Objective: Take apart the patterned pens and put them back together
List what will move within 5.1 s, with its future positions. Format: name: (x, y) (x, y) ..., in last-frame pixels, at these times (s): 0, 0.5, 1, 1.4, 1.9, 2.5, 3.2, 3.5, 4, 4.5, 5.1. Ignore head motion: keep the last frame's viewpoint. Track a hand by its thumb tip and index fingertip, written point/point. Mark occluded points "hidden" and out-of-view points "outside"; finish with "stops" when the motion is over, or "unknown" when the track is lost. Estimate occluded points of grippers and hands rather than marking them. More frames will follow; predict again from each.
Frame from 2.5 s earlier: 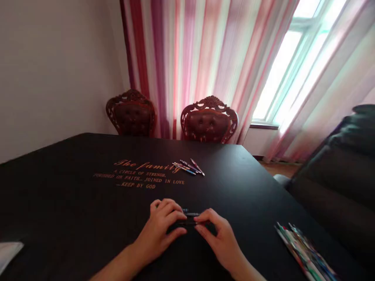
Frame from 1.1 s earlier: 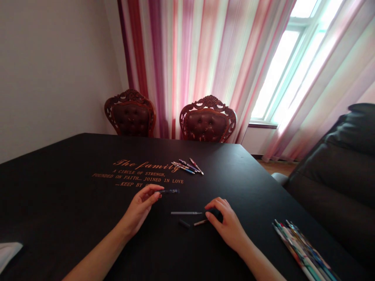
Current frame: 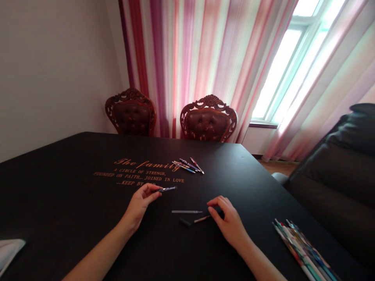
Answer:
blue patterned pen barrel: (166, 189) (173, 193) (171, 192) (173, 193) (175, 201) (181, 208) (181, 207) (181, 206) (175, 203) stops
translucent pen refill: (186, 212) (184, 212) (182, 205) (196, 195) (196, 201) (197, 205) (197, 206) (197, 205) (189, 203) (188, 199) (188, 199)
pen tip section: (202, 219) (202, 219) (202, 219) (202, 219) (202, 219) (202, 219) (202, 219) (202, 219) (201, 222) (205, 202) (198, 209)
black rubber pen grip: (185, 222) (185, 222) (185, 222) (185, 222) (185, 222) (185, 222) (185, 222) (185, 222) (185, 222) (185, 222) (183, 208)
left hand: (162, 193)/(159, 190) (167, 195)/(165, 193) (166, 193)/(165, 192) (166, 194)/(166, 192) (171, 202)/(170, 198) (176, 211)/(180, 208) (175, 209)/(179, 207) (175, 210)/(179, 207) (167, 206)/(171, 203) (179, 221)/(185, 214) (180, 212)/(181, 210)
right hand: (212, 207)/(209, 208) (198, 208)/(198, 210) (197, 207)/(198, 210) (212, 200)/(211, 205) (211, 202)/(208, 200) (208, 204)/(208, 206) (206, 206)/(206, 207) (205, 205)/(205, 203) (208, 224)/(207, 221) (209, 206)/(209, 206) (207, 211)/(207, 207)

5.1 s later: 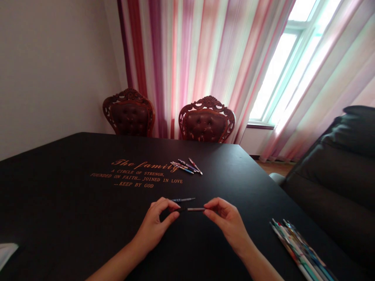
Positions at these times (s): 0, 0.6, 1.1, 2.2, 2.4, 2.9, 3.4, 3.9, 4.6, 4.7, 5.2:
pen tip section: (197, 209) (196, 211) (191, 217) (214, 195) (213, 197) (211, 199) (203, 206) stops
black rubber pen grip: (182, 209) (183, 213) (182, 216) (213, 195) (213, 197) (211, 199) (204, 206) stops
left hand: (179, 213)/(180, 211) (180, 215)/(182, 213) (183, 219)/(181, 216) (165, 201)/(166, 198) (165, 201)/(166, 198) (167, 203)/(168, 200) (171, 206)/(172, 204) (173, 210)/(174, 207) (172, 205)/(172, 202) (173, 207)/(173, 204) (174, 208)/(173, 206)
right hand: (206, 211)/(206, 208) (206, 211)/(205, 210) (196, 219)/(197, 219) (220, 198)/(220, 198) (219, 199)/(220, 198) (219, 201)/(218, 200) (212, 207)/(212, 205) (211, 207)/(211, 206) (213, 206)/(214, 204) stops

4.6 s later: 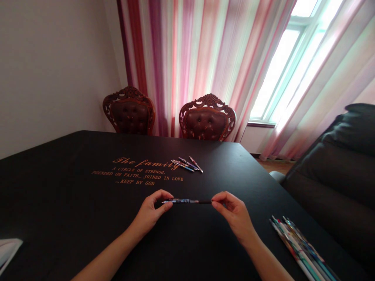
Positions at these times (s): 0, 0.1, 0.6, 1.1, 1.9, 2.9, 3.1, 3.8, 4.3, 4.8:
translucent pen refill: hidden hidden hidden hidden hidden hidden (197, 201) (189, 209) (180, 216) (189, 204)
pen tip section: (203, 201) (203, 201) (203, 204) (203, 203) (202, 206) (210, 201) (218, 195) (207, 202) (195, 213) (208, 201)
black rubber pen grip: (204, 201) (205, 201) (205, 204) (205, 202) (201, 206) (206, 202) (213, 197) (200, 205) (189, 215) (203, 201)
left hand: (173, 202)/(173, 200) (173, 204)/(173, 201) (175, 205)/(174, 203) (176, 206)/(175, 203) (177, 206)/(175, 204) (179, 211)/(182, 208) (174, 207)/(178, 203) (183, 216)/(184, 204) (187, 219)/(186, 216) (177, 205)/(176, 210)
right hand: (213, 203)/(214, 202) (214, 203)/(215, 202) (213, 201)/(214, 204) (210, 204)/(209, 201) (207, 205)/(209, 214) (213, 201)/(215, 195) (220, 197)/(223, 193) (207, 205)/(210, 200) (196, 217)/(195, 213) (209, 204)/(210, 200)

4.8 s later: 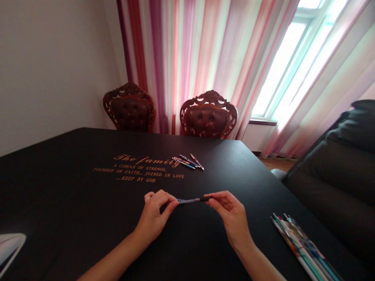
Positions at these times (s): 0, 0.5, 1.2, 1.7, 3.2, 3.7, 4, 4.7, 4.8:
blue patterned pen barrel: (179, 201) (179, 201) (179, 201) (176, 194) (184, 203) (185, 205) (185, 203) stops
translucent pen refill: (190, 201) (190, 200) (187, 205) (198, 191) hidden hidden hidden hidden hidden
pen tip section: (209, 197) (211, 197) (203, 202) (219, 192) (208, 202) (211, 206) (213, 204) (208, 201) (208, 203)
black rubber pen grip: (204, 198) (206, 197) (199, 203) (214, 192) (204, 203) (206, 206) (206, 204) (202, 201) (203, 202)
left hand: (178, 202)/(177, 207) (177, 200)/(176, 206) (183, 212)/(183, 203) (170, 199)/(171, 195) (178, 205)/(179, 202) (179, 207)/(180, 204) (178, 206)/(179, 203) (177, 203)/(177, 199) (177, 203)/(177, 199)
right hand: (210, 200)/(212, 197) (211, 200)/(213, 196) (205, 204)/(207, 203) (221, 193)/(222, 191) (211, 203)/(212, 201) (210, 199)/(215, 215) (218, 195)/(212, 214) (211, 201)/(209, 205) (210, 201)/(210, 207)

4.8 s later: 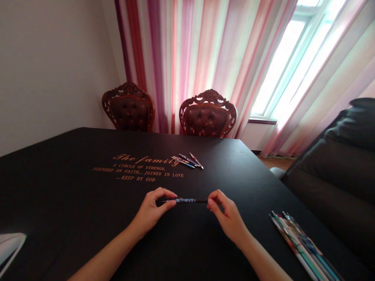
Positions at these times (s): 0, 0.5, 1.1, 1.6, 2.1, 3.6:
blue patterned pen barrel: (182, 201) (183, 202) (183, 200) (183, 192) (179, 194) (310, 212)
left hand: (176, 202)/(177, 198) (177, 202)/(177, 199) (176, 202)/(176, 196) (165, 185)/(178, 186) (166, 187)/(175, 188) (178, 197)/(184, 197)
right hand: (209, 200)/(209, 206) (210, 199)/(210, 214) (209, 198)/(208, 215) (208, 197)/(205, 202) (204, 204)/(203, 209) (355, 258)/(348, 256)

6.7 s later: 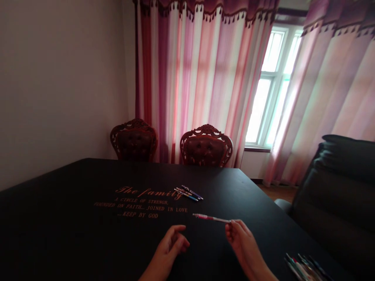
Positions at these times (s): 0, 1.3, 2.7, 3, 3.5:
pink and white patterned pen: (212, 218) (199, 244) (197, 249) stops
left hand: (185, 235)/(187, 231) (187, 237)/(187, 241) (191, 250)/(188, 245) stops
right hand: (230, 221)/(231, 226) (216, 249)/(218, 254) stops

